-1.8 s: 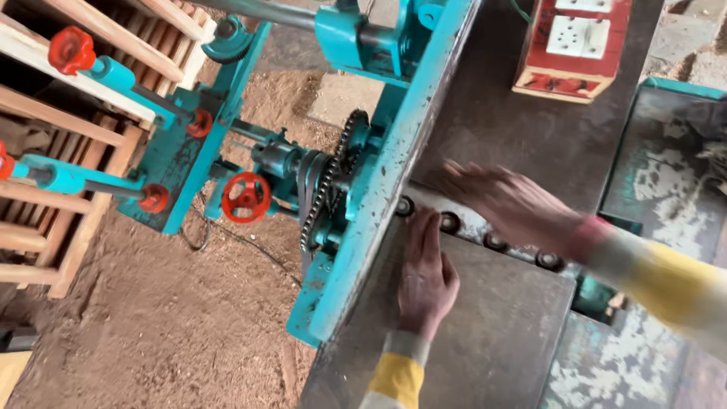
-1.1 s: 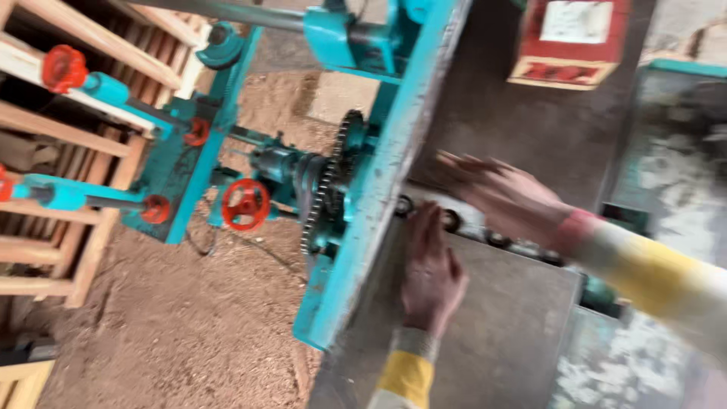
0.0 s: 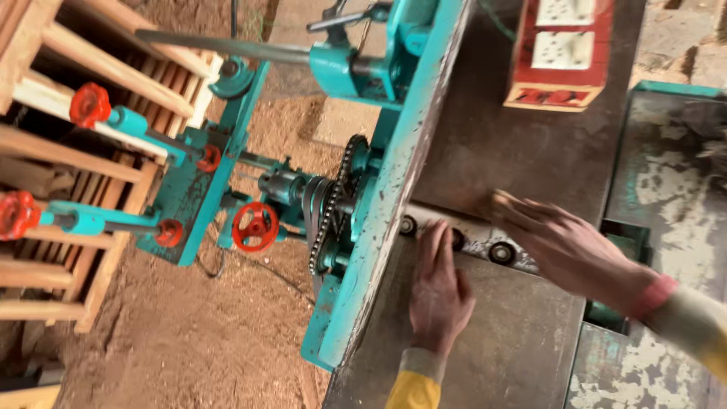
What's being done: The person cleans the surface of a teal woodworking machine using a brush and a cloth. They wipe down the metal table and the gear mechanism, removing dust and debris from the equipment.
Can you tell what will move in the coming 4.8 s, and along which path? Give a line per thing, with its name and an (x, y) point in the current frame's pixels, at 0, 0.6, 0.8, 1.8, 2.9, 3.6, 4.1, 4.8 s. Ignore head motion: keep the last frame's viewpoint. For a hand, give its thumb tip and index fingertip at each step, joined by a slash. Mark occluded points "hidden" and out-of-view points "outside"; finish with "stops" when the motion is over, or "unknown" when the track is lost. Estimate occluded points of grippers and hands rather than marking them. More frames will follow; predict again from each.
small brown abrasive stone block: (508, 211) (471, 162) (492, 198) (505, 213) (446, 186) (520, 212) (506, 193) (596, 209)
left hand: (452, 269)/(442, 222) (459, 265)/(446, 221) (464, 269)/(447, 224) (470, 277)/(451, 233) (452, 272)/(447, 227) (460, 271)/(448, 224) (451, 269)/(443, 221) (468, 261)/(449, 221)
right hand: (531, 237)/(484, 199) (487, 185)/(455, 146) (522, 227)/(479, 197) (539, 253)/(484, 209) (480, 210)/(434, 188) (565, 248)/(497, 209) (535, 232)/(485, 198) (634, 220)/(611, 196)

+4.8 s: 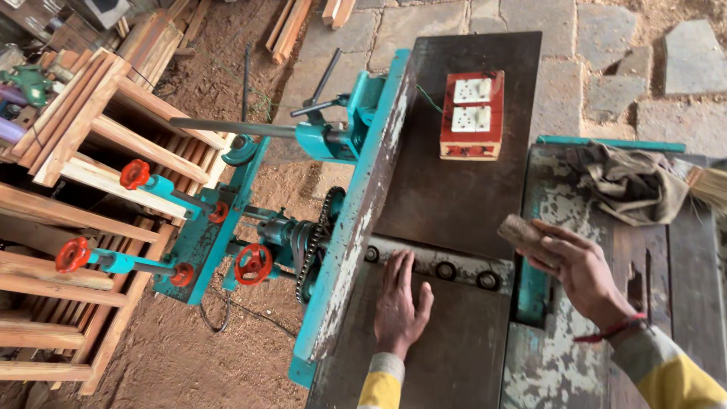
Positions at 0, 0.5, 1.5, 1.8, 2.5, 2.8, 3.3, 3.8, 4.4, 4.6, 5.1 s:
small brown abrasive stone block: (524, 236) (531, 230) (532, 229) (532, 228) (532, 229) (534, 227) (511, 176) (506, 186) (496, 238) (494, 242) (469, 278)
left hand: (426, 283)/(409, 252) (425, 283)/(409, 253) (429, 281)/(411, 251) (429, 281)/(410, 252) (428, 282)/(410, 252) (427, 280)/(409, 251) (427, 282)/(412, 252) (427, 284)/(411, 254) (429, 284)/(412, 254) (428, 284)/(411, 254) (471, 276)/(462, 261)
right hand: (550, 241)/(534, 225) (555, 236)/(539, 214) (555, 236)/(541, 214) (556, 235)/(541, 214) (555, 235)/(541, 214) (556, 236)/(540, 213) (521, 200)/(528, 164) (516, 204)/(511, 178) (515, 243)/(498, 238) (513, 245)/(496, 241) (488, 287)/(474, 278)

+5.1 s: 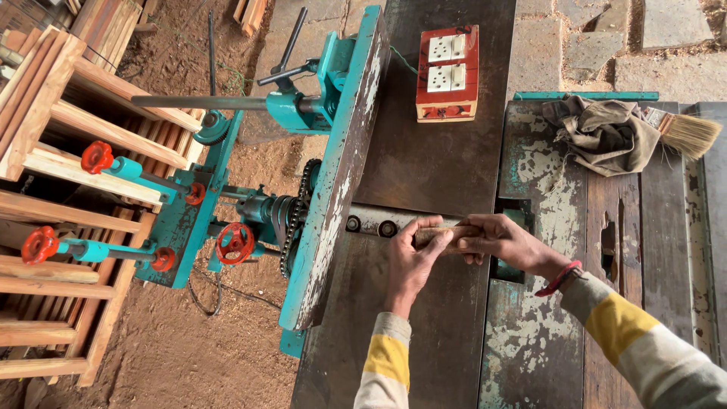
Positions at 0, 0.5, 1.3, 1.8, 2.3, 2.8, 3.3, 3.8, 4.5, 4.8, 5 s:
small brown abrasive stone block: (445, 237) (377, 201) (396, 190) (407, 175) (421, 188) (397, 189) (477, 213) (487, 184) (487, 119) (471, 178) (466, 122)
left hand: (446, 235)/(439, 222) (376, 219)/(376, 188) (397, 206)/(404, 169) (413, 198)/(416, 164) (420, 207)/(413, 175) (405, 213)/(408, 174) (465, 245)/(478, 205) (474, 214)/(495, 179) (493, 135)/(497, 107) (466, 204)/(481, 165) (466, 149)/(475, 113)
right hand: (463, 244)/(450, 238) (484, 224)/(484, 217) (478, 234)/(481, 235) (484, 229)/(478, 230) (504, 220)/(493, 220) (606, 179)/(566, 189) (590, 178)/(558, 187) (584, 183)/(554, 191) (579, 185)/(549, 195) (570, 192)/(546, 200) (572, 193)/(547, 199)

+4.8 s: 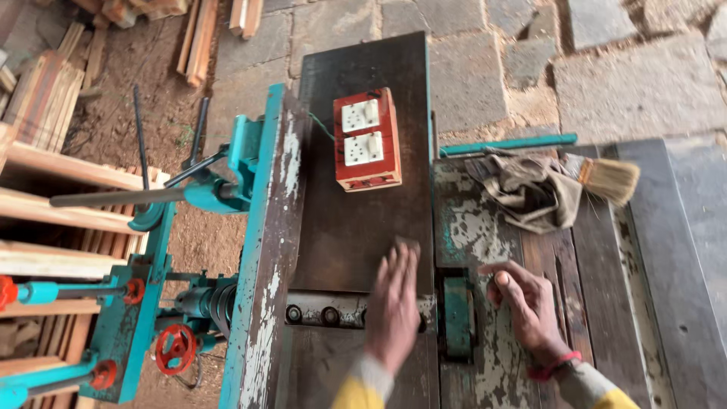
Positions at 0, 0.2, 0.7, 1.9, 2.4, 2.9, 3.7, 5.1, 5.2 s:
small brown abrasive stone block: (403, 257) (395, 190) (359, 270) outside outside outside outside outside outside
left hand: (403, 284)/(410, 244) (400, 216)/(402, 181) (356, 277)/(359, 253) (252, 363)/(207, 346) (255, 365)/(208, 334) (273, 352)/(227, 312) (289, 281)/(263, 223) (300, 239)/(293, 191) (300, 238)/(295, 190)
right hand: (500, 272)/(482, 274) (505, 269)/(484, 271) (503, 267)/(489, 265) outside outside outside outside outside outside/(287, 407)

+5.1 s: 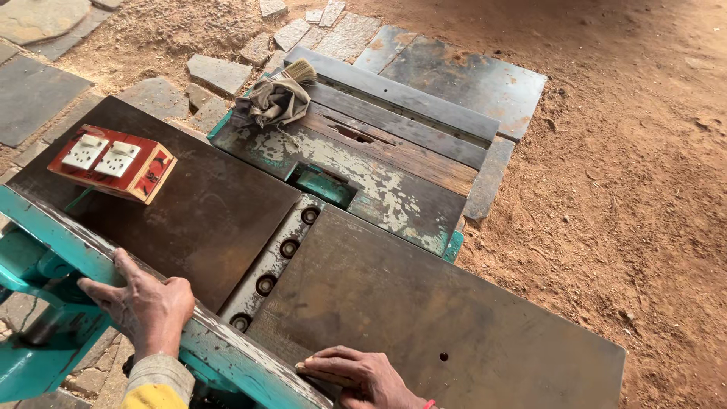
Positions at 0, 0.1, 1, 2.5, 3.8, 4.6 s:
small brown abrasive stone block: (320, 376) (323, 375) (324, 349) (315, 364) (314, 357) (243, 321)
left hand: (164, 281)/(110, 251) (163, 281)/(110, 250) (167, 266)/(112, 232) (169, 252)/(135, 233) (167, 250)/(146, 240) (181, 244)/(153, 233)
right hand: (351, 394)/(308, 368) (344, 394)/(308, 367) (346, 373)/(313, 341) (342, 383)/(301, 357) (335, 371)/(302, 348) (252, 339)/(231, 308)

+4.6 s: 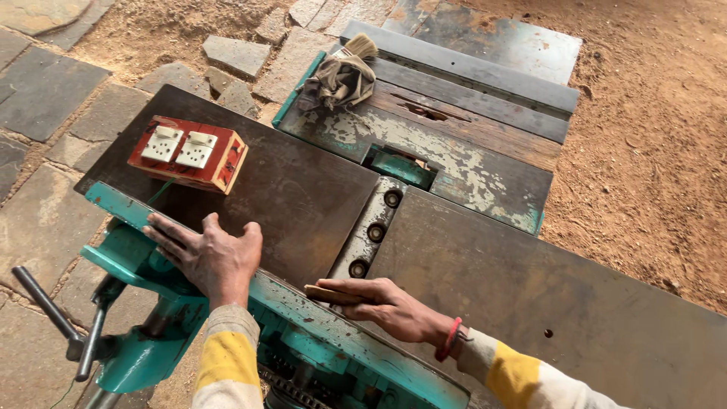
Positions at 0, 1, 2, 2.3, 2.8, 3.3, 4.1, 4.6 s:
small brown abrasive stone block: (333, 295) (322, 299) (288, 282) (288, 282) (287, 280) (306, 289) (277, 267) (309, 280)
left hand: (247, 225)/(216, 215) (243, 227)/(217, 215) (240, 227)/(219, 216) (239, 228)/(221, 217) (238, 227)/(220, 215) (232, 220)/(214, 202) (225, 207)/(208, 198) (221, 210)/(207, 200)
right hand: (347, 313)/(318, 284) (331, 316)/(308, 287) (294, 304)/(278, 271) (294, 305)/(278, 270) (293, 305)/(277, 270) (313, 307)/(297, 277) (284, 283)/(260, 253) (313, 299)/(286, 266)

